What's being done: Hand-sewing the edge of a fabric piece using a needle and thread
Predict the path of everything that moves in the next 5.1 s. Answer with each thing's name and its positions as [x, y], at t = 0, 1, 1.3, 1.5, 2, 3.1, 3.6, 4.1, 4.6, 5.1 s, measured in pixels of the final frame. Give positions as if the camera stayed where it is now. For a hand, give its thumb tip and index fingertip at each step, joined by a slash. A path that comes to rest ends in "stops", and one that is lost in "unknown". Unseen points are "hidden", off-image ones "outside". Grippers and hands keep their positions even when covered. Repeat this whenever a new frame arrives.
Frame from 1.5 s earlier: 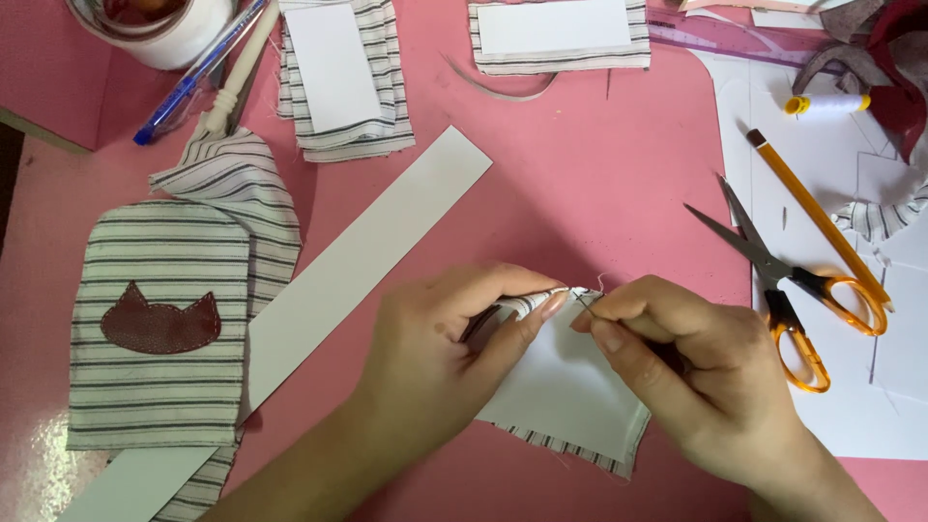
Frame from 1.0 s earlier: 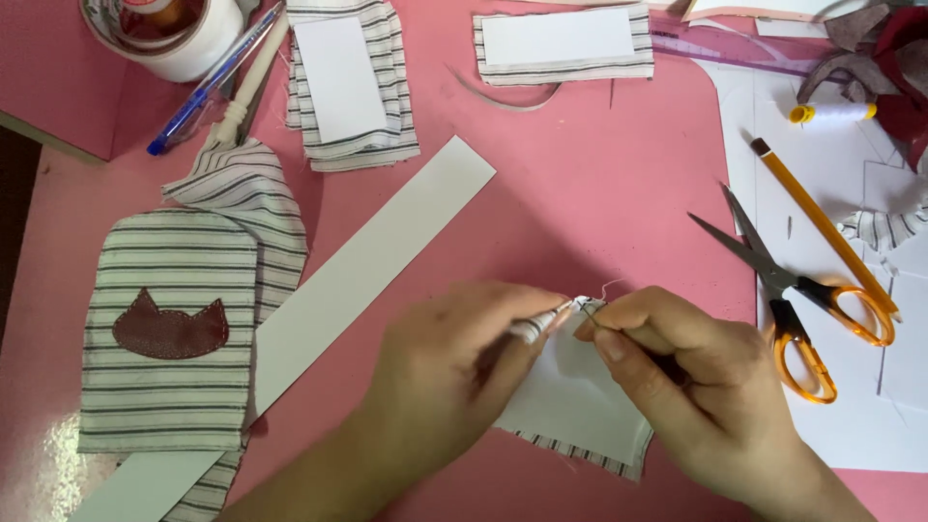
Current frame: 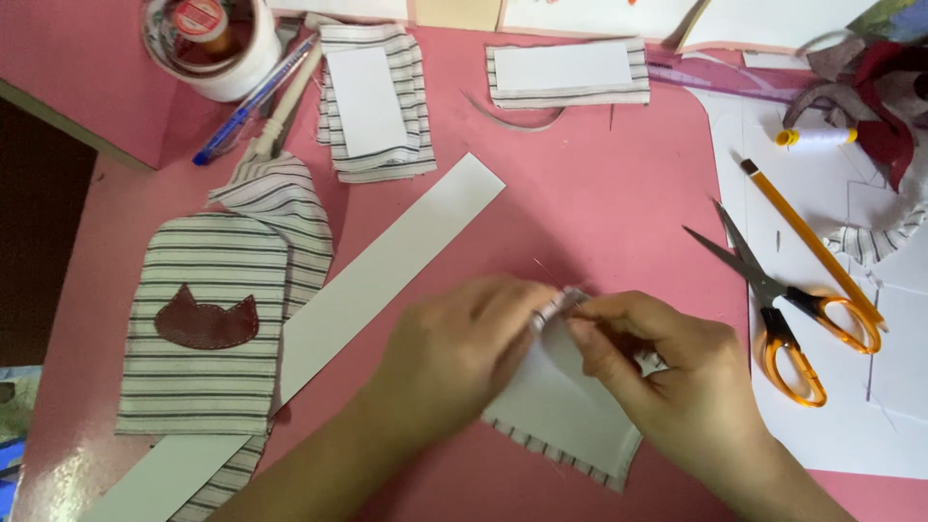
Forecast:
striped fabric piece with white backing: [563, 397] [575, 458] [577, 449] [581, 466] [575, 456] [579, 413] [578, 409] [579, 397] [583, 397] [594, 401]
sewing needle with white thread: [570, 312] [586, 308] [598, 321] [675, 249] [621, 342] hidden hidden hidden hidden hidden
left hand: [531, 314]/[552, 297] [572, 332]/[572, 323] [582, 353]/[580, 350] [586, 361]/[579, 360] [580, 356]/[581, 348] [569, 317]/[568, 314] [578, 315]/[579, 318] [571, 314]/[568, 314] [571, 308]/[577, 307] [580, 312]/[580, 311]
right hand: [581, 334]/[577, 328] [607, 325]/[585, 315] [601, 329]/[599, 325] [721, 232]/[715, 232] [628, 348]/[623, 352] [594, 332]/[596, 336] [585, 335]/[596, 347] [593, 329]/[601, 343] [590, 331]/[595, 331] [595, 321]/[594, 328]

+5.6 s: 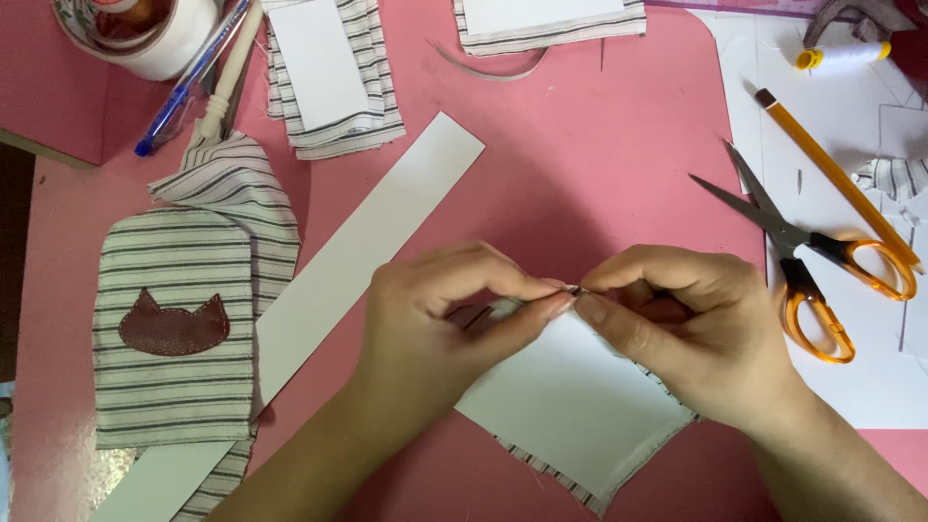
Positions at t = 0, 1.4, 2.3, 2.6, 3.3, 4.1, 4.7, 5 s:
striped fabric piece with white backing: [573, 397] [598, 405] [596, 403] [585, 404] [579, 403] [550, 415] [520, 379] [532, 388]
sewing needle with white thread: hidden [616, 346] [609, 354] [601, 348] [578, 307] [551, 307] [857, 247] [799, 256]
left hand: [565, 301]/[553, 298] [583, 343]/[588, 339] [583, 342]/[589, 334] [582, 348]/[583, 337] [552, 309]/[549, 304] [544, 303]/[540, 312] [489, 257]/[497, 266] [511, 268]/[517, 280]
right hand: [583, 309]/[583, 311] [665, 279]/[631, 319] [660, 289]/[624, 325] [633, 310]/[612, 331] [593, 313]/[585, 313] [564, 303]/[557, 306] [925, 287]/[900, 288] [644, 266]/[660, 256]

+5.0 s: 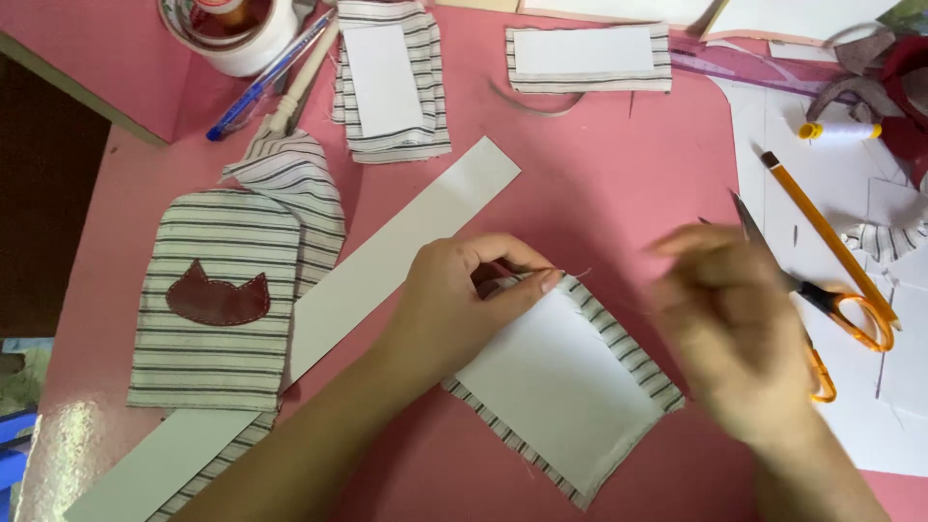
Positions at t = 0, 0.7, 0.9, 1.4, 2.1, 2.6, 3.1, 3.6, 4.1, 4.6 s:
striped fabric piece with white backing: [560, 383] [580, 369] [576, 365] [577, 375] [595, 388] [593, 393] [544, 306] [594, 426] [575, 440] [571, 428]
sewing needle with white thread: [797, 296] [644, 301] [597, 303] [605, 299] [614, 309] [608, 298] [511, 201] [600, 298] [750, 228] [716, 300]
left hand: [552, 275]/[554, 287] [566, 278]/[568, 279] [563, 276]/[569, 272] [579, 287]/[580, 288] [589, 318]/[596, 308] [583, 302]/[585, 302] [499, 223]/[505, 225] [583, 305]/[579, 302] [609, 366]/[604, 367] [601, 351]/[595, 347]
right hand: [667, 287]/[682, 279] [673, 291]/[660, 236] [647, 316]/[646, 300] [622, 325]/[618, 324] [619, 332]/[617, 326] [614, 320]/[609, 310] [630, 328]/[635, 347] [679, 292]/[646, 282] [778, 222]/[779, 210] [748, 260]/[733, 250]

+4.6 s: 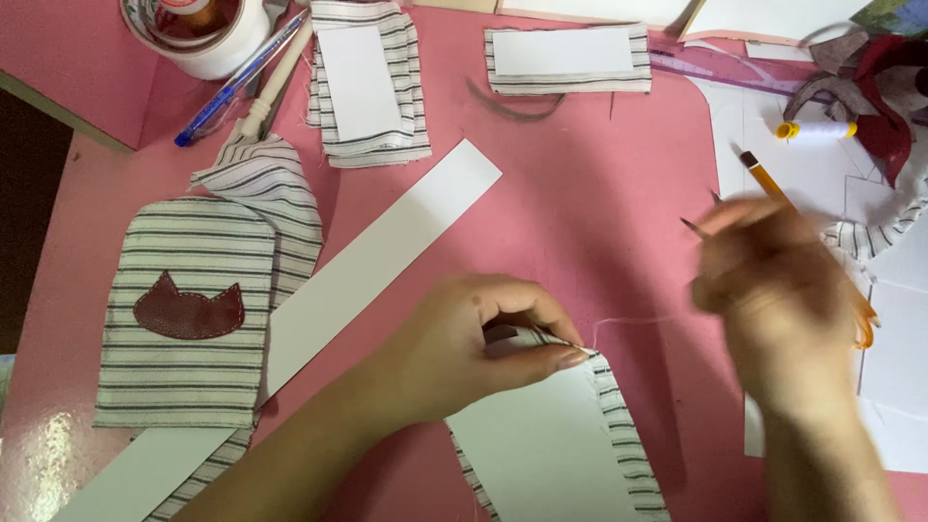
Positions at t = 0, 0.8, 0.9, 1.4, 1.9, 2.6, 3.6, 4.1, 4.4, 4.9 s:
striped fabric piece with white backing: [551, 438] [562, 422] [563, 419] [585, 405] [590, 402] [580, 403] [566, 424] [554, 414] [538, 386] [538, 411]
sewing needle with white thread: [696, 302] hidden hidden hidden [616, 333] [611, 361] [593, 364] [586, 332] hidden hidden
left hand: [580, 357]/[574, 354] [576, 326]/[572, 327] [574, 324]/[572, 323] [577, 323]/[579, 325] [592, 354]/[588, 343] [590, 355]/[590, 345] [581, 351]/[577, 344] [559, 318]/[552, 320] [529, 285]/[527, 291] [555, 324]/[553, 322]
right hand: [726, 260]/[711, 250] [588, 332]/[598, 341] [590, 328]/[596, 337] [658, 299]/[626, 263] [627, 305]/[623, 310] [635, 299]/[621, 336] [611, 322]/[626, 343] [621, 316]/[614, 335] unknown

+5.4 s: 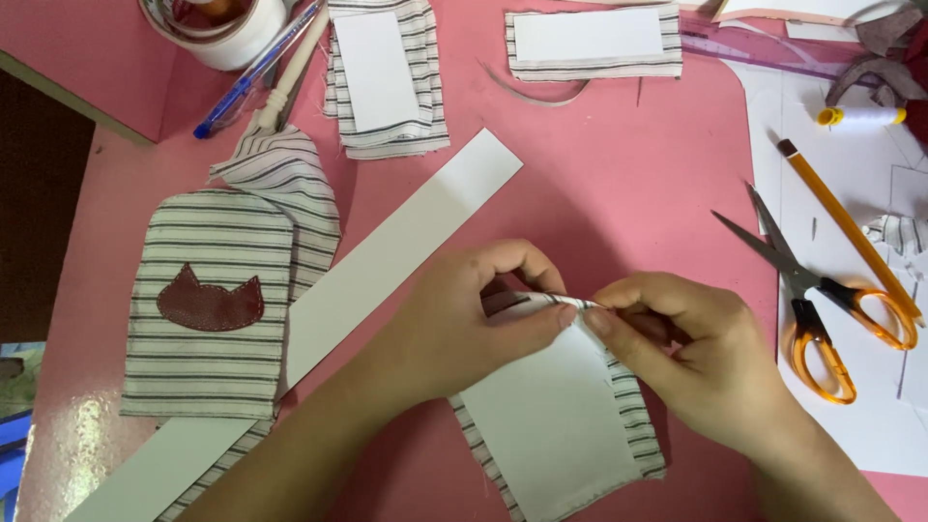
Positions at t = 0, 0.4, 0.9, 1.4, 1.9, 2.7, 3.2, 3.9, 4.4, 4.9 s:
striped fabric piece with white backing: [557, 406] [559, 401] [557, 376] [566, 387] [578, 400] [568, 385] [571, 389] [568, 397] [550, 372] [540, 332]
sewing needle with white thread: hidden hidden [608, 332] [608, 303] [619, 314] [597, 289] [605, 298] [600, 290] [556, 255] [529, 222]
left hand: [573, 314]/[564, 308] [576, 301]/[571, 301] [561, 277]/[562, 274] [579, 296]/[580, 286] [589, 321]/[590, 308] [568, 290]/[573, 282] [580, 290]/[582, 284] [559, 296]/[576, 292] [535, 260]/[540, 255] [507, 214]/[501, 206]
right hand: [594, 319]/[588, 323] [596, 314]/[588, 301] [650, 321]/[643, 319] [626, 332]/[621, 331] [630, 340]/[621, 343] [636, 325]/[605, 304] [629, 331]/[611, 318] [616, 317]/[589, 305] [621, 325]/[628, 302] [761, 304]/[775, 264]

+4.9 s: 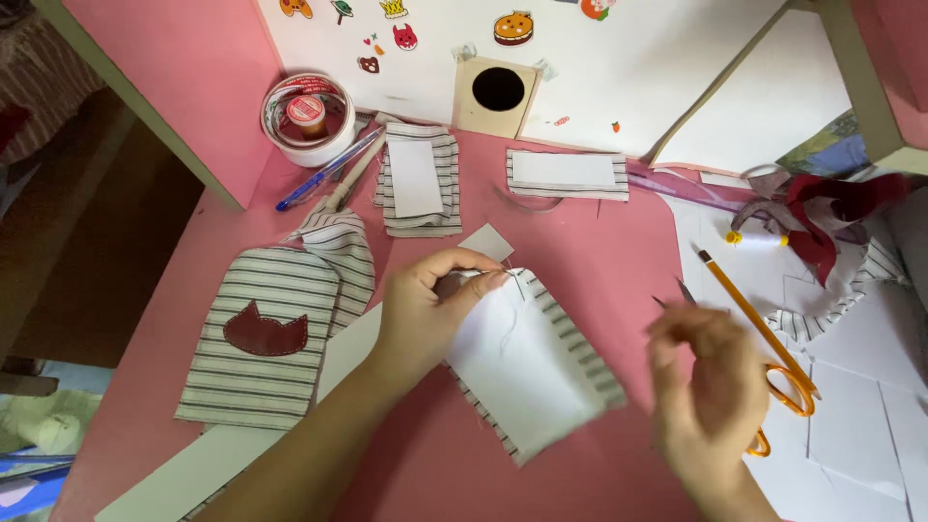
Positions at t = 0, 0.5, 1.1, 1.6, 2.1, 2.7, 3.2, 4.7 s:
striped fabric piece with white backing: [522, 360] [525, 458] [516, 471] [524, 444] [530, 438] [538, 439] [535, 426] [552, 412]
sewing needle with white thread: [518, 284] [570, 389] [816, 290] hidden hidden hidden hidden hidden
left hand: [504, 277]/[500, 273] [566, 385]/[564, 379] [561, 404]/[561, 399] [559, 371]/[560, 368] [556, 356]/[552, 359] [555, 359]/[557, 352] [557, 347]/[558, 349] [571, 354]/[572, 344]
right hand: [656, 340]/[662, 316] [588, 353]/[583, 353] [795, 276]/[789, 301] [572, 377]/[576, 381] [570, 371]/[573, 376] [567, 362]/[571, 367] [572, 359]/[576, 364] [588, 368]/[584, 366]

